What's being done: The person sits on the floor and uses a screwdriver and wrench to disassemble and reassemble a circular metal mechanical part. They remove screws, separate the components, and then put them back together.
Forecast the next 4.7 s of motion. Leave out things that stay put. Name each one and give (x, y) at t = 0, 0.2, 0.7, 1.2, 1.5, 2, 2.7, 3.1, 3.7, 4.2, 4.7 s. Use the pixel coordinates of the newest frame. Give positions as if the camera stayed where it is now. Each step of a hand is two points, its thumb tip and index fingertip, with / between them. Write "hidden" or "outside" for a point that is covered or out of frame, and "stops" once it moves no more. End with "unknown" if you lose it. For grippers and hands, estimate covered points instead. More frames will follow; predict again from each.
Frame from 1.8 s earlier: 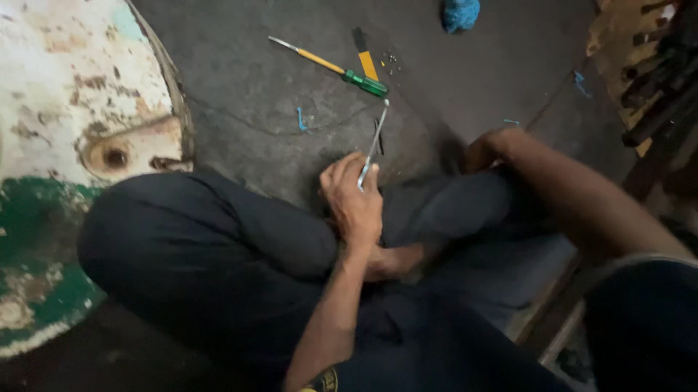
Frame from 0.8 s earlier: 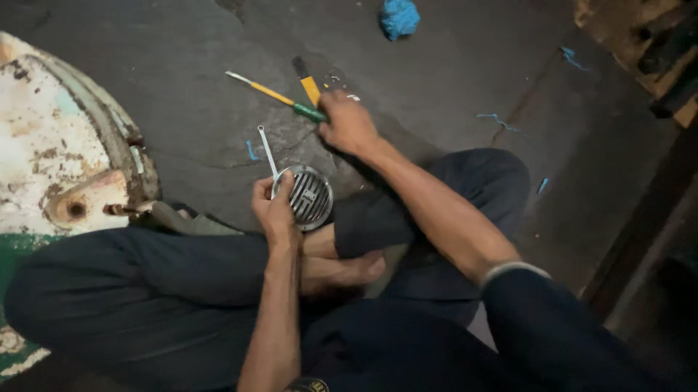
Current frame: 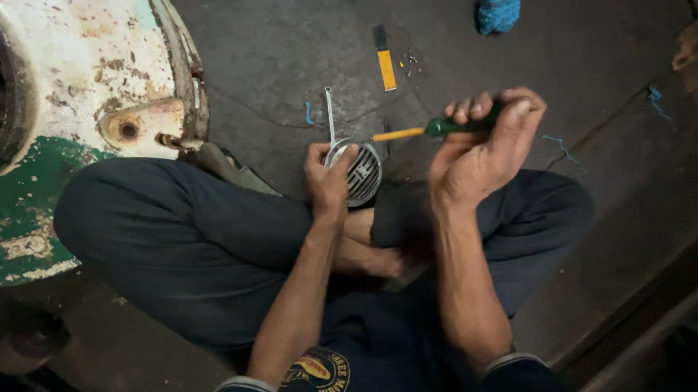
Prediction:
green-handled screwdriver with yellow shaft: (423, 131) (410, 135) (407, 144) (408, 143) (400, 142) (394, 137) (407, 125) (418, 137) (418, 130) (423, 133) (420, 128)
right hand: (517, 108)/(497, 107) (496, 111)/(477, 109) (481, 131)/(462, 129) (487, 133)/(459, 120) (467, 127)/(440, 127) (466, 90)/(434, 133) (420, 119)/(435, 116) (433, 141)/(433, 124) (433, 126)/(435, 128) (438, 139)/(437, 132) (432, 134)/(432, 122)

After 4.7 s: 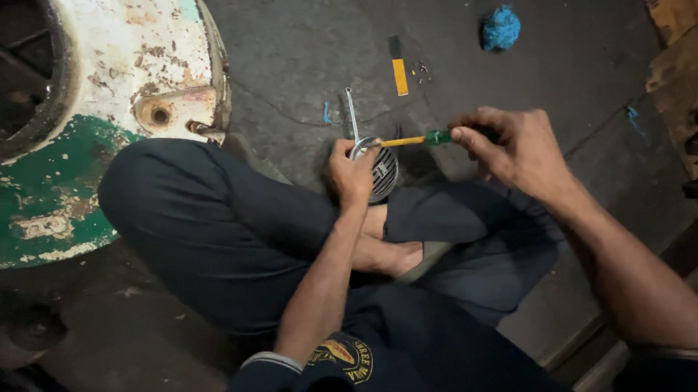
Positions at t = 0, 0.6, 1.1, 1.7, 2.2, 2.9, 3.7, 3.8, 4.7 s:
left hand: (379, 144)/(360, 148) (377, 141)/(358, 146) (377, 142)/(359, 147) (375, 144)/(358, 147) (378, 144)/(359, 147) (378, 145)/(343, 129) (374, 147)/(355, 140) (375, 147)/(357, 144) (353, 158)/(357, 145)
right hand: (459, 134)/(456, 124) (451, 149)/(439, 130) (443, 145)/(445, 131) (443, 144)/(442, 120) (445, 144)/(443, 127) (450, 153)/(440, 135) (438, 152)/(444, 133) (440, 153)/(442, 134) (475, 151)/(460, 130)

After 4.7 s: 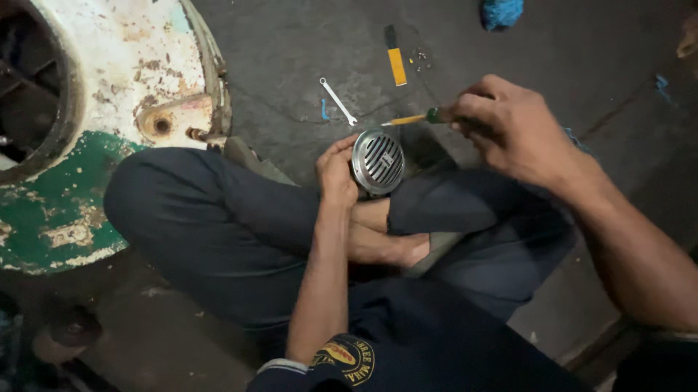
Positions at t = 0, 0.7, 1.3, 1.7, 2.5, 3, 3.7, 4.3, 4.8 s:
green-handled screwdriver with yellow shaft: (429, 117) (504, 143) (491, 162) stops
round metal horn with chrome grille and bracket: (377, 162) (398, 171) (394, 170) (390, 168) (391, 167) (392, 169) (408, 168) stops
left hand: (355, 150)/(359, 137) (378, 149)/(385, 142) (384, 141)/(391, 137) (377, 143)/(389, 137) (384, 142)/(389, 135) (388, 142)/(389, 137) (406, 116)/(401, 100) (426, 155)/(413, 129) (416, 164)/(418, 141)
right hand: (469, 133)/(452, 113) (544, 128)/(539, 124) (394, 133)/(402, 128) (398, 139)/(402, 133) (396, 134)/(409, 130) (399, 139)/(402, 132) (417, 101)/(415, 112) (437, 56)/(436, 50) (425, 131)/(412, 138)

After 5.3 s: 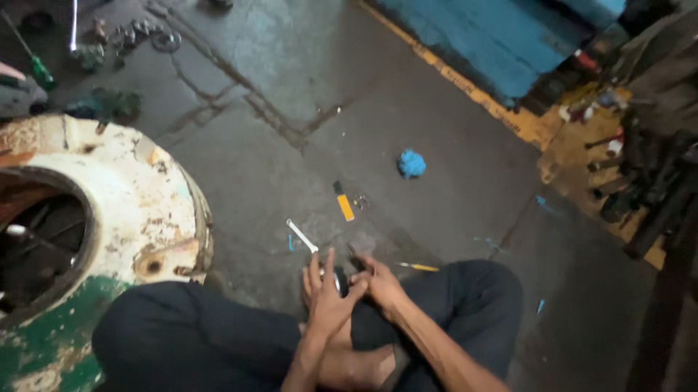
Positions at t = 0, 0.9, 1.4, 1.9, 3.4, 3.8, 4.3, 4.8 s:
small silver wrench: (302, 235) (302, 235) (301, 237) (319, 235) (342, 279) (355, 291) (379, 382) outside
round metal horn with chrome grille and bracket: (342, 283) (298, 281) (282, 283) (290, 283) (304, 289) (326, 303) (344, 375) outside
left hand: (358, 282)/(328, 250) (249, 279)/(276, 248) (230, 284)/(260, 249) (251, 276)/(280, 247) (274, 275)/(295, 266) (300, 275)/(317, 276) (343, 340)/(354, 346) outside
right hand: (351, 277)/(348, 255) (337, 243)/(337, 236) (313, 249)/(315, 241) (322, 245)/(332, 241) (361, 284)/(361, 295) (377, 297)/(387, 296) outside outside

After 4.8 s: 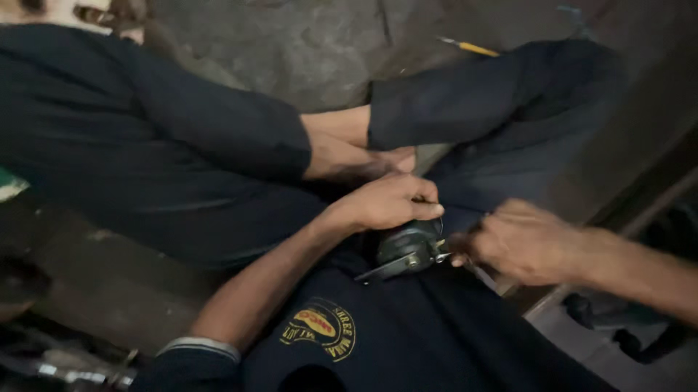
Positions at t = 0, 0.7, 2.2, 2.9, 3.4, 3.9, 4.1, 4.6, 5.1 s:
small silver wrench: (445, 257) (377, 24) (356, 74) (352, 75) stops
round metal horn with chrome grille and bracket: (409, 242) (376, 80) (381, 81) stops
left hand: (436, 208)/(433, 210) (343, 31)/(355, 39) (350, 35)/(356, 48) stops
right hand: (467, 253)/(459, 247) (356, 158)/(336, 137) (403, 41)/(401, 28) (400, 40)/(401, 26) (403, 43)/(400, 29) (399, 42)/(402, 28) (402, 50)/(400, 32) (395, 42)/(404, 23) (436, 18)/(434, 8)

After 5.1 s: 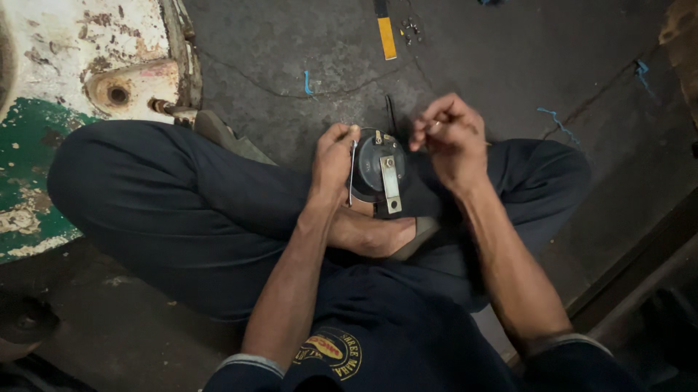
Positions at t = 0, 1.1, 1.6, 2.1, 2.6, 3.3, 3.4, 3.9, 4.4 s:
right hand: (422, 129)/(420, 122) (395, 148)/(393, 133) (396, 148)/(393, 135) (395, 145)/(388, 134) (394, 135)/(392, 125) (397, 153)/(395, 138) (396, 153)/(395, 140) (395, 145)/(394, 131) (403, 131)/(402, 134)

